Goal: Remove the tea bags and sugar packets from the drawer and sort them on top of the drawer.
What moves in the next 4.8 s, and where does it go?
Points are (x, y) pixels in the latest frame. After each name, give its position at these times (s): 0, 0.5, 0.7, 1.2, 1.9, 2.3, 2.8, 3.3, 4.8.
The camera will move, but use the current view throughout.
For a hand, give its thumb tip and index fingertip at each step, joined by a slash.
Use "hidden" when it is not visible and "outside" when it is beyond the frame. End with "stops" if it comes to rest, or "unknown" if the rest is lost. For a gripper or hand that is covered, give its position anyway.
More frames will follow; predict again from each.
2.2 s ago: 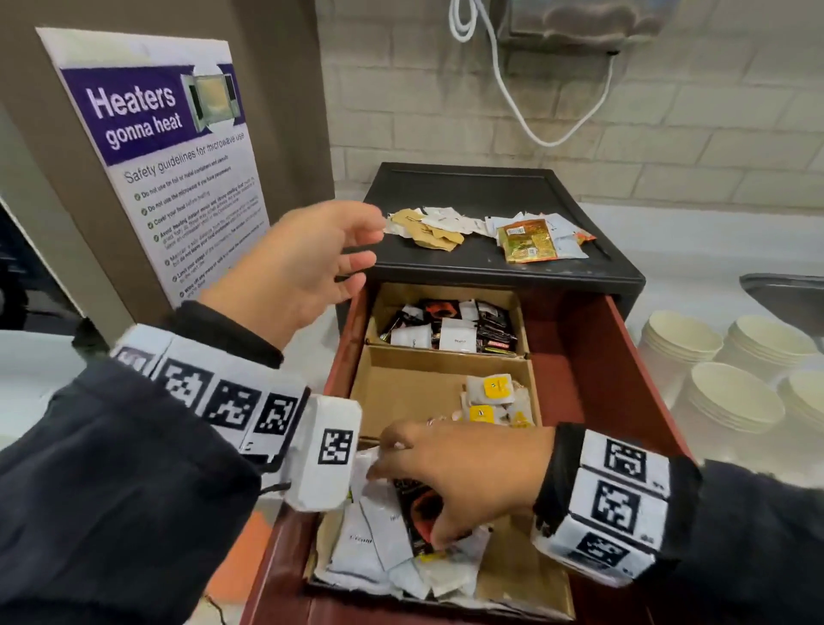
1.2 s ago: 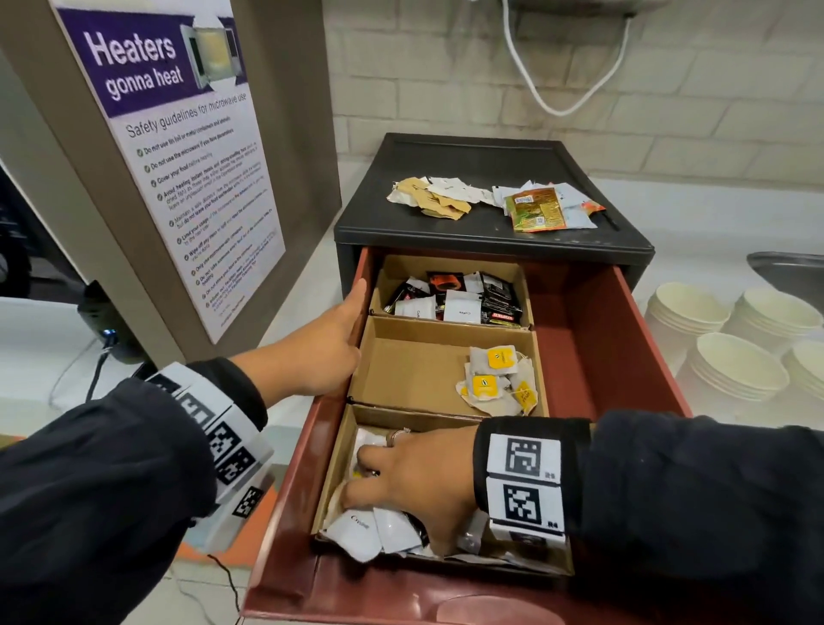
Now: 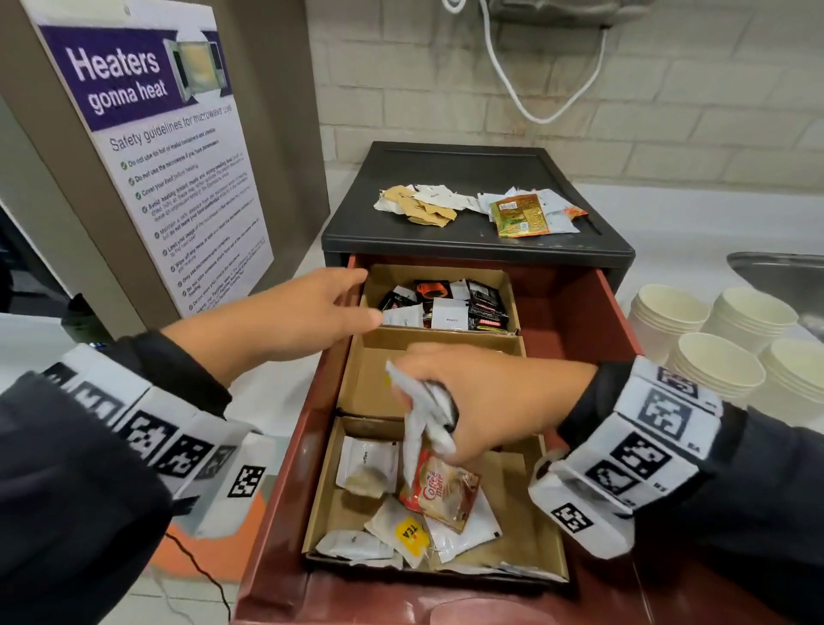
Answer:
bunch of mixed packets and tea bags: (425, 412) (478, 255) (490, 248) (513, 254) (572, 253) (569, 252) (570, 255) (573, 253) (565, 260)
white creamer packet: hidden hidden hidden (428, 392) (460, 399) (478, 403) (483, 435) (473, 311) (439, 285)
left hand: (382, 309)/(372, 264) (478, 280)/(465, 234) (471, 248)/(468, 227) (487, 322)/(489, 229) (436, 408)/(427, 388) (486, 381)/(495, 378) (511, 426)/(504, 411) (480, 302)/(474, 295) (422, 246)/(432, 246)
right hand: (427, 445)/(420, 417) (448, 290)/(457, 243) (462, 266)/(466, 221) (495, 256)/(492, 218) (585, 233)/(555, 210) (580, 231)/(545, 213) (584, 237)/(545, 215) (593, 235)/(553, 208) (582, 254)/(531, 228)

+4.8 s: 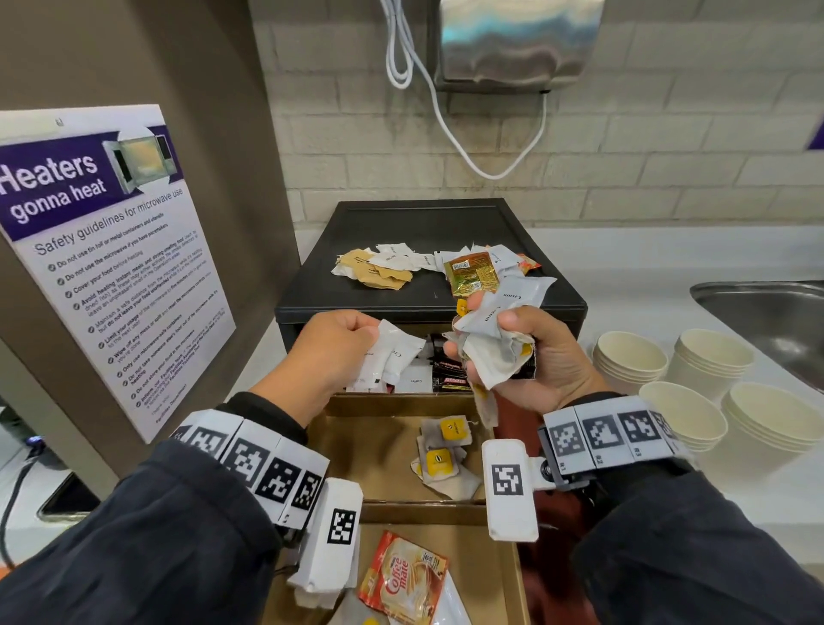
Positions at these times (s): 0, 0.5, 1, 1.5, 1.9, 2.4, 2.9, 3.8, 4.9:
bunch of mixed packets and tea bags: (500, 335) (489, 336) (487, 334) (494, 327) (496, 328) (513, 323) (511, 321) (505, 321) (482, 339)
white creamer packet: (388, 357) (382, 333) (418, 356) (415, 360) (417, 366) (419, 372) stops
white creamer packet: hidden hidden hidden (461, 329) (461, 337) (443, 259) (476, 258) hidden (464, 283)
left hand: (371, 317)/(383, 314) (369, 303)/(371, 297) (417, 325)/(419, 318) (388, 350)/(391, 339) (468, 324)/(469, 325) (431, 271)/(422, 239) (465, 270)/(448, 263) (497, 272)/(489, 279) (440, 333)/(448, 307)
right hand: (510, 332)/(469, 299) (490, 337)/(458, 307) (483, 326)/(469, 298) (492, 297)/(499, 281) (487, 299)/(492, 283) (507, 292)/(513, 283) (502, 293)/(511, 283) (498, 295)/(502, 278) (468, 318)/(461, 308)

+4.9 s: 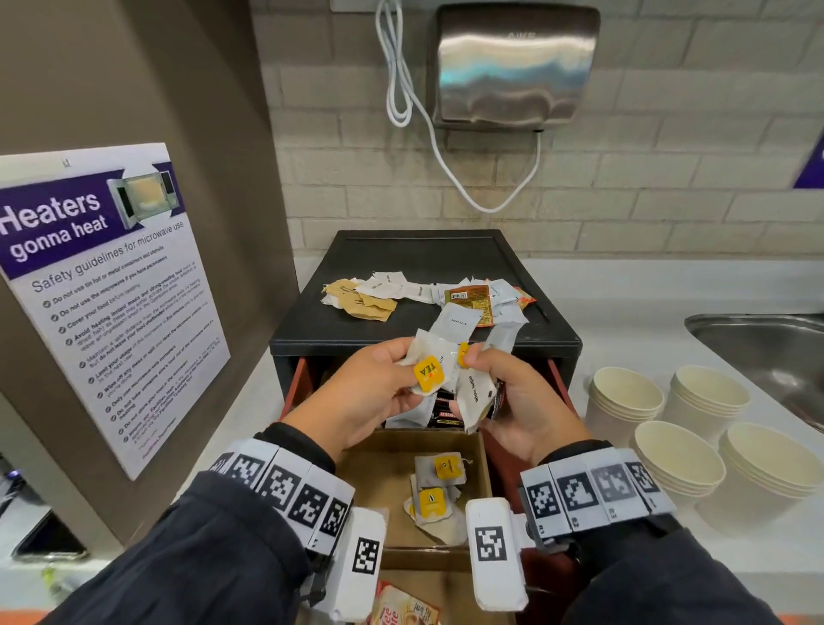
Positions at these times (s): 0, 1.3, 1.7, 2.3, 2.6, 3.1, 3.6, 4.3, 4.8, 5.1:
tea bag with yellow tag: (430, 370) (451, 516) stops
glossy white packet: (429, 350) (417, 356) (409, 349) (418, 316) (448, 308) (442, 311) stops
tea bag with yellow tag: (463, 354) (463, 349) (464, 348) (467, 347) (476, 343) (462, 348) (410, 361) (456, 482) stops
white sugar packet: (475, 390) (476, 392) (476, 390) (476, 390) (486, 384) (479, 391) (461, 402) (450, 370) (408, 355) (369, 325)
brown sugar packet: hidden hidden hidden hidden hidden hidden hidden (480, 386) (465, 374) (465, 371)
left hand: (435, 370)/(443, 344) (414, 368)/(418, 337) (410, 366)/(401, 328) (408, 314)/(402, 296) (449, 321)/(432, 308) (469, 358)/(455, 337) (413, 351)/(407, 327) (440, 376)/(441, 360) (390, 351)/(392, 331) (353, 327)/(355, 311)
right hand: (462, 356)/(455, 346) (464, 353)/(470, 347) (466, 351)/(473, 348) (463, 353)/(474, 352) (475, 350)/(481, 344) (478, 364)/(477, 356) (467, 395)/(455, 363) (460, 370)/(462, 335) (462, 356)/(454, 326) (463, 358)/(460, 330)

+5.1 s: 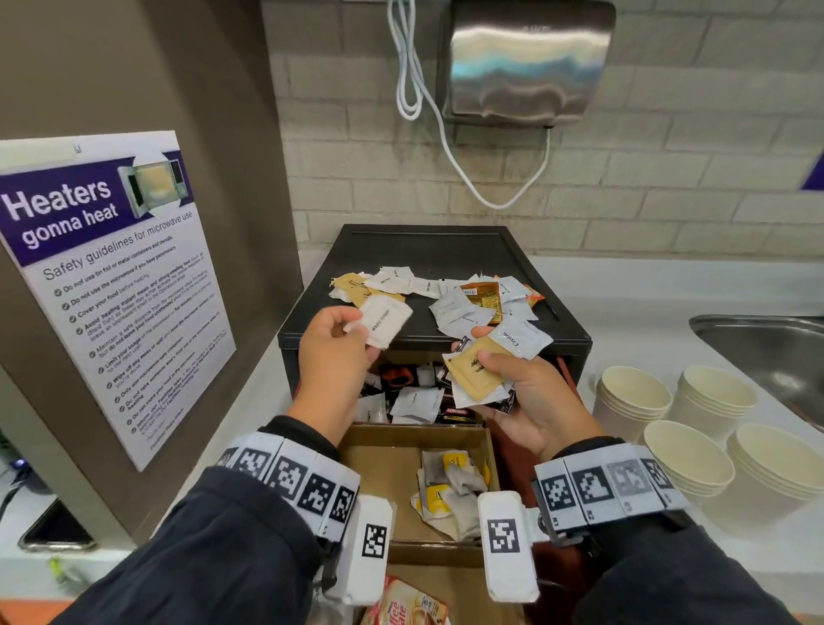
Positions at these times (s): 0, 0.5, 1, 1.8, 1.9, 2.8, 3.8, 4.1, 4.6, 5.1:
bunch of mixed packets and tea bags: (487, 370) (491, 368) (495, 369) (486, 364) (487, 364) (474, 359) (383, 343) (385, 345) (388, 349) (390, 350)
brown sugar packet: (476, 367) (479, 365) (462, 344) (437, 322) (388, 291) (333, 302) stops
white creamer packet: hidden hidden hidden hidden hidden hidden (478, 366) (476, 368) (474, 344) (510, 292)
black coffee sachet: hidden hidden hidden hidden hidden (493, 391) (403, 360) (404, 364) stops
left hand: (363, 322)/(366, 305) (398, 313)/(385, 283) (455, 343)/(448, 338) (424, 323)/(418, 314) (382, 303)/(368, 287) (477, 375)/(451, 337) (384, 345)/(361, 308) (381, 347)/(358, 306) (382, 350)/(360, 308) (390, 347)/(363, 310)
right hand: (474, 354)/(472, 326) (479, 350)/(483, 329) (503, 329)/(488, 325) (476, 351)/(479, 331) (478, 350)/(483, 332) (490, 338)/(462, 320) (477, 365)/(477, 339) (489, 356)/(493, 358) (492, 353)/(502, 336) (512, 320)/(514, 304)

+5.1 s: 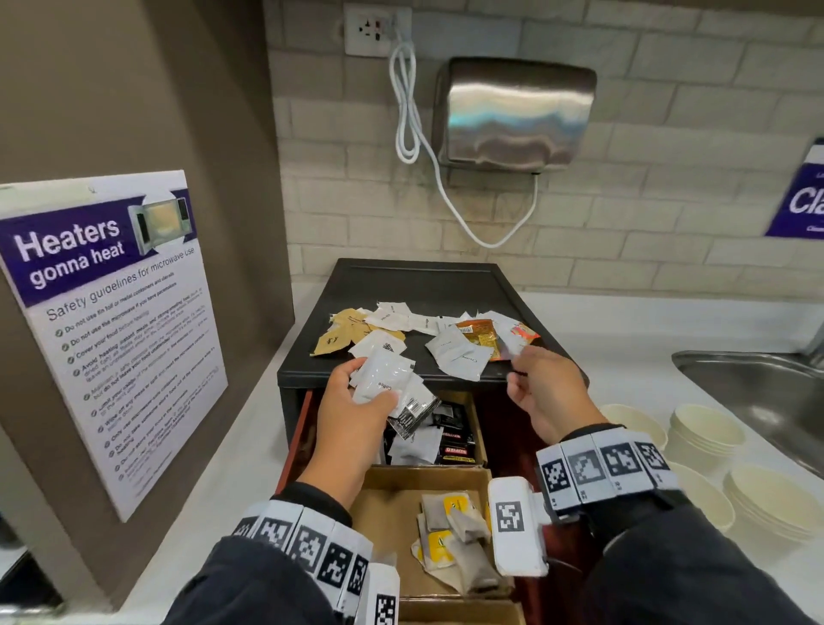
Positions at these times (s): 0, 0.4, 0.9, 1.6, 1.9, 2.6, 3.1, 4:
bunch of mixed packets and tea bags: (393, 389) (407, 391) (404, 393) (424, 420) hidden hidden hidden hidden
white creamer packet: hidden (395, 374) (452, 371) (468, 358) stops
white creamer packet: hidden hidden (399, 376) (424, 405) (454, 385) (464, 326) stops
black coffee sachet: (412, 408) (423, 415) (414, 422) (423, 454) (423, 430) (422, 403) (433, 421) (451, 451)
left hand: (393, 386)/(366, 349) (409, 390)/(386, 353) (409, 391)/(395, 362) (433, 424)/(431, 385) (423, 417)/(429, 402) (404, 397)/(413, 381) (368, 407)/(375, 398) (339, 373)/(338, 394)
right hand: (512, 359)/(513, 343) (456, 362)/(451, 345) (474, 368)/(473, 363) (429, 386)/(426, 368) (464, 355)/(463, 363) (420, 378)/(410, 369) (435, 402)/(414, 393) (358, 624)/(349, 590)

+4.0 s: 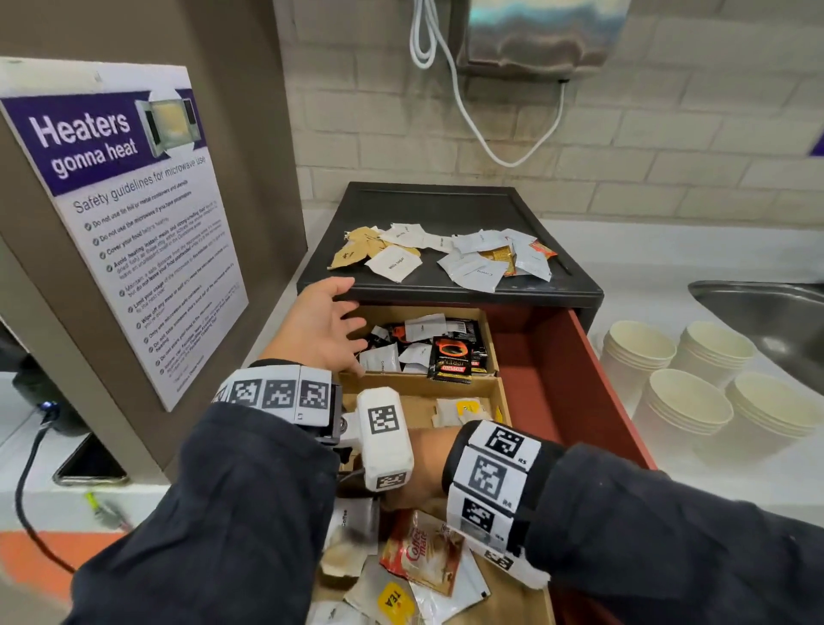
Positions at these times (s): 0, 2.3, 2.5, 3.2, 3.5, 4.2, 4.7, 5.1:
orange Coffee-mate sachet and white packet: (429, 558) (461, 595) (469, 597) (495, 604) (500, 615) (509, 484) (502, 382) (526, 352)
small bunch of tea bags and white packets: (367, 576) (367, 576) (373, 574) (392, 569) (399, 581) (436, 476) (431, 399) (421, 376)
right hand: (382, 493)/(372, 471) (469, 602)/(449, 562) unknown

